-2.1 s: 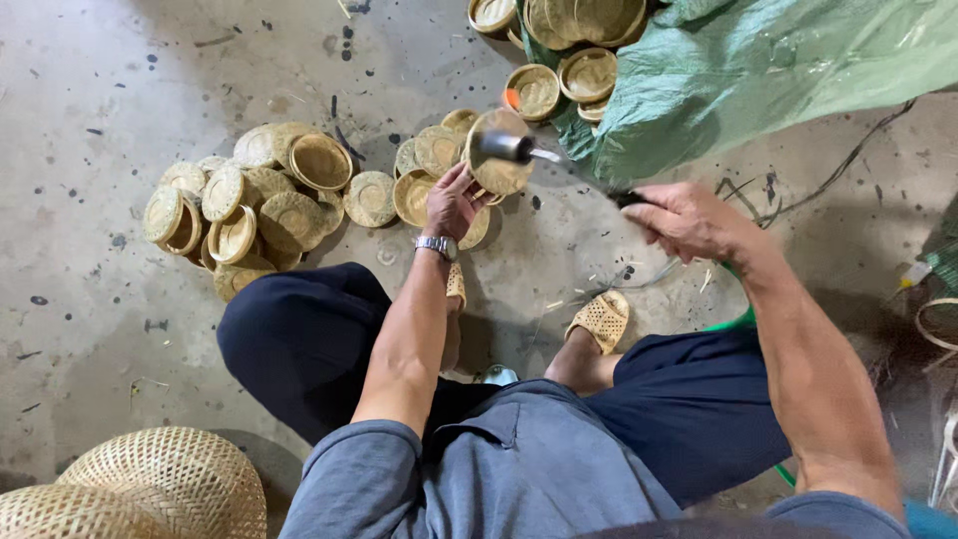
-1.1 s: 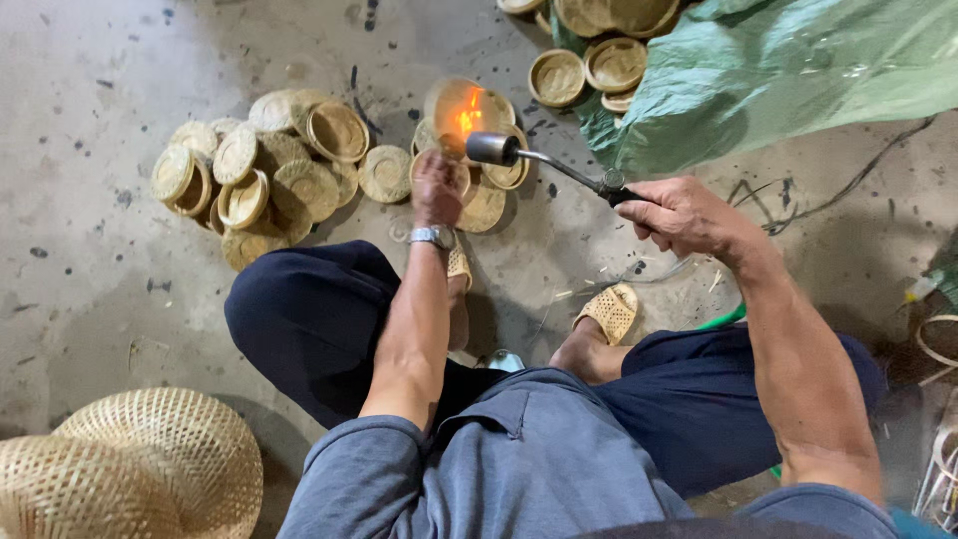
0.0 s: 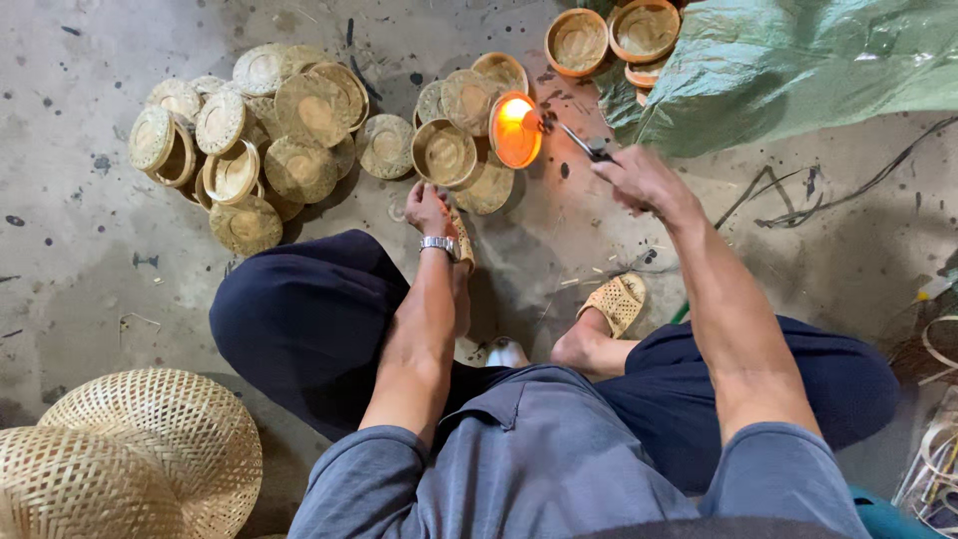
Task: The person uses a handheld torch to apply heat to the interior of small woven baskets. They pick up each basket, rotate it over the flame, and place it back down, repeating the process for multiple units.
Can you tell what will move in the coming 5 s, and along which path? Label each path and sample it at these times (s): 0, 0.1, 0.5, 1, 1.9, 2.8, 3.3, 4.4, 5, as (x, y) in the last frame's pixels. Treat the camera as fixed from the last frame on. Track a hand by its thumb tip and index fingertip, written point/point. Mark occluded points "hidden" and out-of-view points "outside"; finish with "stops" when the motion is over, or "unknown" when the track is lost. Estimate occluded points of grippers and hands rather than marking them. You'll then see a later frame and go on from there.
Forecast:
gas torch: (576, 141) (576, 161) (572, 151) (624, 102) (617, 137) (605, 162) (610, 144) (582, 144) (640, 125)
small woven basket: (515, 130) (515, 130) (515, 130) (522, 119) (525, 127) (489, 107) (457, 105) (329, 96) (329, 96)
left hand: (429, 182)/(425, 177) (434, 182)/(429, 175) (475, 198)/(472, 190) (525, 182)/(529, 169) (494, 137)/(498, 132) (465, 136)/(466, 123) (436, 134)/(436, 130) (508, 185)/(510, 178) (516, 155)/(517, 155)
right hand: (594, 168)/(609, 190) (597, 180)/(614, 203) (605, 178)/(622, 206) (662, 156)/(669, 184) (678, 179)/(688, 209) (672, 207)/(683, 235) (664, 188)/(676, 217) (616, 168)/(631, 194) (679, 173)/(688, 205)

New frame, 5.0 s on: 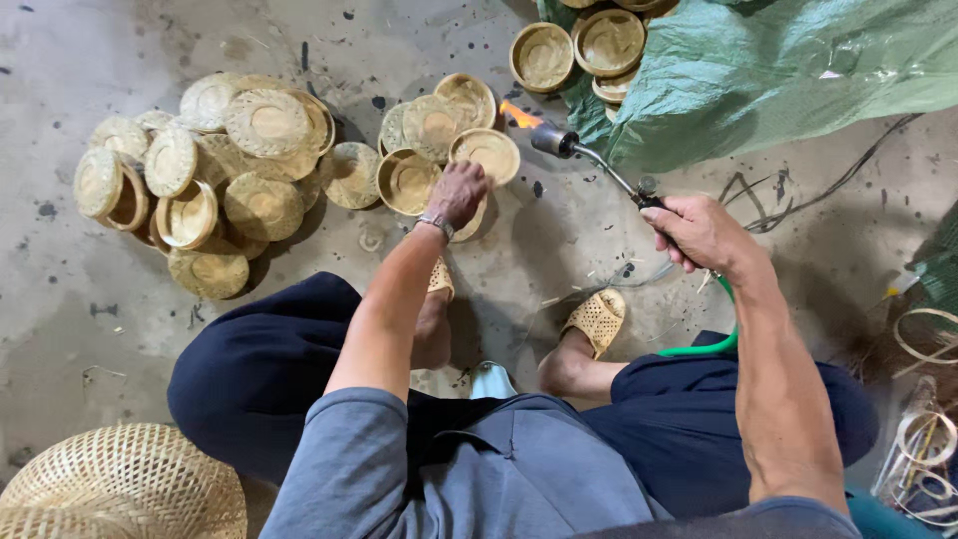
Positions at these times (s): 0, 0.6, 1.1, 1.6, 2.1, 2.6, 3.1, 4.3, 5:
gas torch: (603, 165) (653, 137) (676, 180) (664, 187) (691, 147) (772, 153) (714, 159) (662, 152) (521, 201)
small woven basket: (485, 157) (470, 144) (515, 135) (521, 111) (602, 223) (903, 283) stops
left hand: (482, 188)/(484, 186) (476, 181)/(479, 172) (493, 165)/(495, 154) (466, 134)/(466, 118) (524, 200)/(533, 196) (666, 259)/(673, 248) (484, 251)/(458, 233) (462, 213)/(432, 206) (425, 213)/(422, 218)
right hand: (647, 213)/(659, 244) (703, 216)/(697, 240) (744, 251)/(730, 254) (721, 248)/(715, 262) (721, 233)/(713, 209) (780, 253)/(768, 228) (736, 241)/(733, 230) (716, 242)/(717, 233) (547, 232)/(564, 249)

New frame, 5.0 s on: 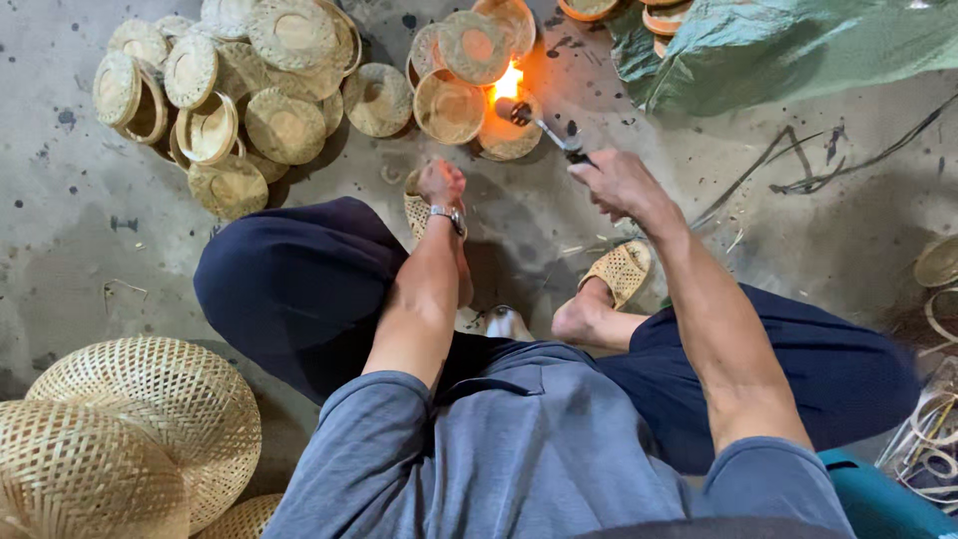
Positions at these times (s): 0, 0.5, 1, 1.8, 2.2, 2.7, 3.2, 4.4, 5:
gas torch: (551, 135) (572, 156) (580, 149) (646, 110) (672, 107) (643, 121) (643, 90) (584, 162) (658, 81)
small woven basket: (509, 130) (509, 130) (509, 130) (530, 112) (578, 116) (504, 103) (454, 114) stops
small woven basket: hidden hidden hidden hidden (614, 102) (614, 102) (614, 102) (614, 102) (515, 166)
left hand: (443, 149)/(440, 155) (402, 117)/(399, 118) (463, 145)/(466, 147) (503, 127)/(492, 130) (557, 143)/(551, 139) (506, 136)/(495, 136) (516, 140)/(517, 128) (500, 184)/(498, 171) (529, 212)/(532, 202)
right hand: (576, 169)/(591, 191) (596, 185)/(613, 201) (601, 184)/(620, 195) (681, 165)/(691, 198) (704, 160)/(706, 189) (660, 160)/(671, 188) (668, 137)/(683, 150) (609, 191)/(625, 195) (701, 143)/(712, 170)

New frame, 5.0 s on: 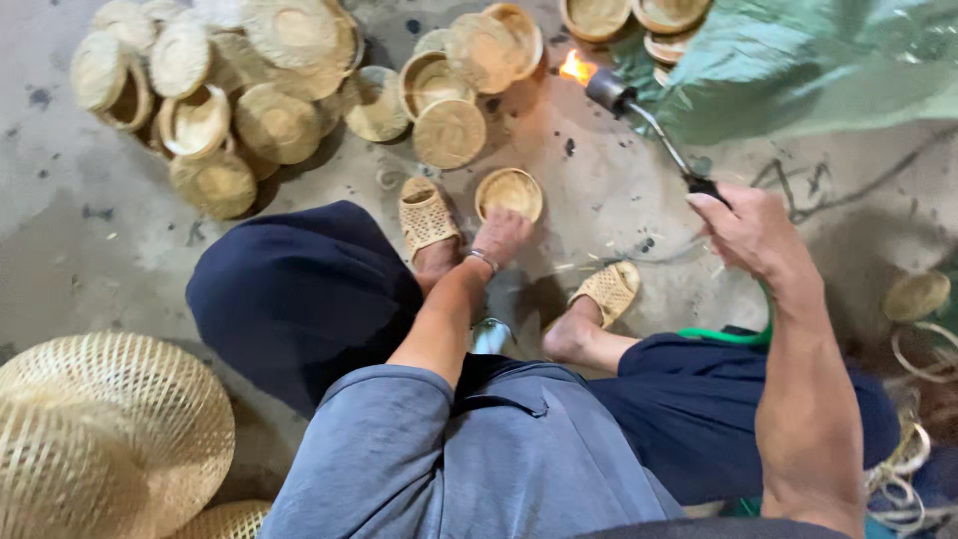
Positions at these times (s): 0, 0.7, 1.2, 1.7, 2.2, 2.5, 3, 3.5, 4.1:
gas torch: (659, 132) (608, 112) (473, 196) (507, 170) (568, 114) (587, 118) (537, 175) (517, 180) (516, 173)
small woven basket: (449, 133) (449, 133) (449, 133) (449, 133) (449, 133) (456, 135) (466, 174) stops
small woven basket: (509, 196) (273, 69) (264, 52) (257, 41) (252, 33) stops
left hand: (517, 235)/(521, 225) (224, 49)/(228, 68) unknown
right hand: (696, 198)/(704, 224) (632, 166)/(643, 188) (506, 223)/(529, 236) (527, 208)/(548, 228) (603, 183)/(613, 210) (622, 194)/(624, 213) (557, 209)/(578, 228) (539, 216)/(559, 217) (546, 210)/(568, 220)

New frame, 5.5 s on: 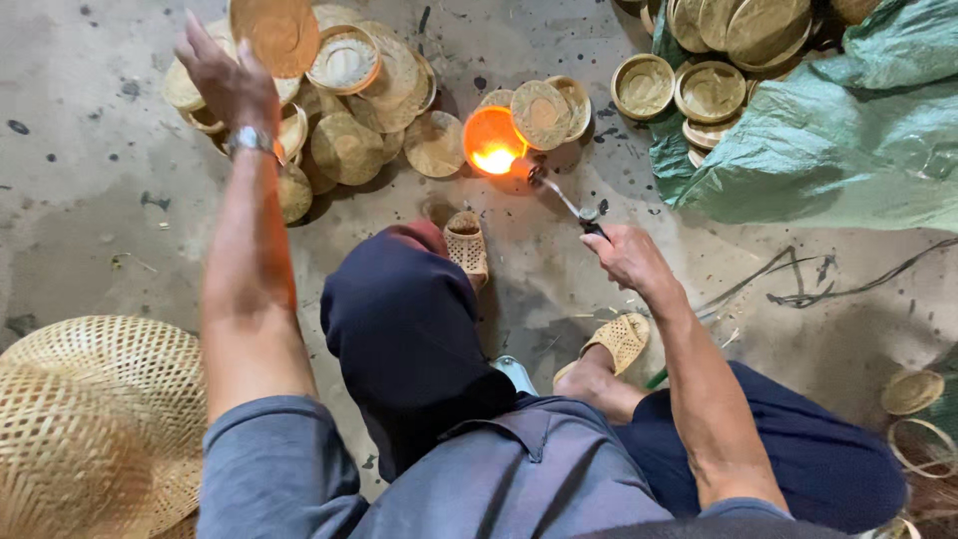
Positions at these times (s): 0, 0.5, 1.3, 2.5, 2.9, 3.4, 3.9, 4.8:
gas torch: (563, 198) (529, 140) (504, 132) (498, 142) (437, 152) (516, 136) (514, 133) (575, 142)
small woven basket: (494, 139) (469, 122) (433, 118) (362, 104) (306, 126) stops
small woven basket: (436, 144) (436, 144) (436, 144) (436, 144) (436, 144) (423, 129) (312, 136) (275, 127)
small woven basket: (498, 102) (498, 102) (498, 102) (498, 102) (498, 102) (498, 102) (498, 102) (484, 121)
left hand: (252, 46)/(258, 50) (457, 175)/(469, 158) (418, 137)/(423, 126) (351, 138)/(347, 130) (372, 191)/(368, 183) (406, 141)/(396, 140) (304, 151)/(285, 147) (472, 129)/(470, 122)
right hand: (585, 235)/(604, 258) (549, 187)/(558, 207) (536, 180)/(541, 203) (524, 177)/(533, 199) (465, 182)/(485, 193) (543, 194)/(546, 212) (533, 173)/(542, 191) (593, 185)/(597, 207)

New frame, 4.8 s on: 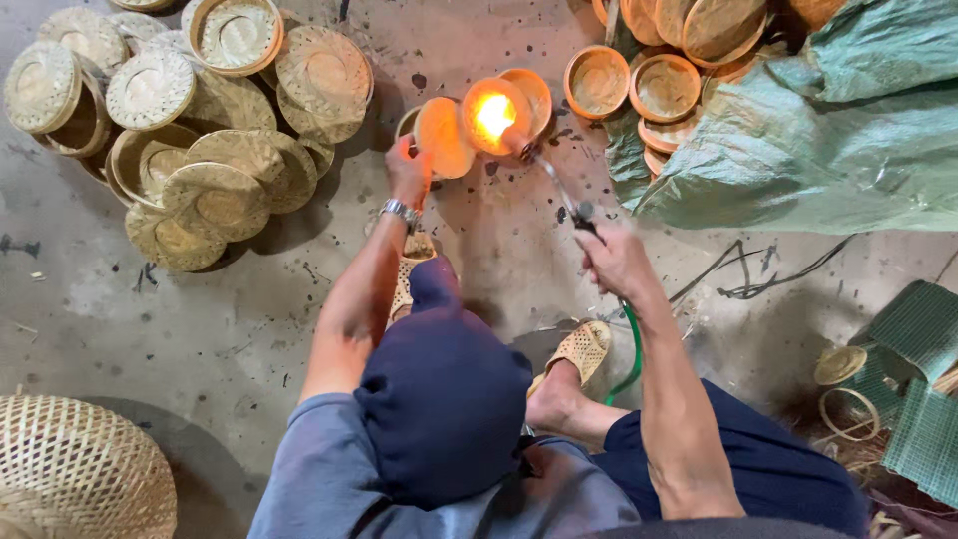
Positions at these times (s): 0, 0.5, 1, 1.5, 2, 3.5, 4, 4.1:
gas torch: (557, 184) (539, 188) (550, 182) (466, 222) (478, 191) (490, 189) (510, 164) (527, 158)
small woven basket: (443, 138) (397, 141) (440, 161) (434, 164) (435, 166) (165, 289) stops
small woven basket: (410, 129) (410, 129) (410, 129) (410, 129) (410, 129) (369, 145) (67, 124) (52, 124)
left hand: (430, 147)/(426, 137) (383, 166)/(375, 150) (420, 185)/(430, 167) (376, 246)/(356, 217) (418, 177)/(403, 172) (377, 182)/(383, 173) (132, 186)/(54, 176) (206, 216)/(120, 198)
right hand: (579, 233)/(582, 253) (561, 232)/(570, 257) (574, 236)/(577, 254) (502, 261)/(518, 276) (509, 234)/(515, 248) (530, 241)/(539, 268) (557, 228)/(556, 243) (572, 229)/(568, 243)

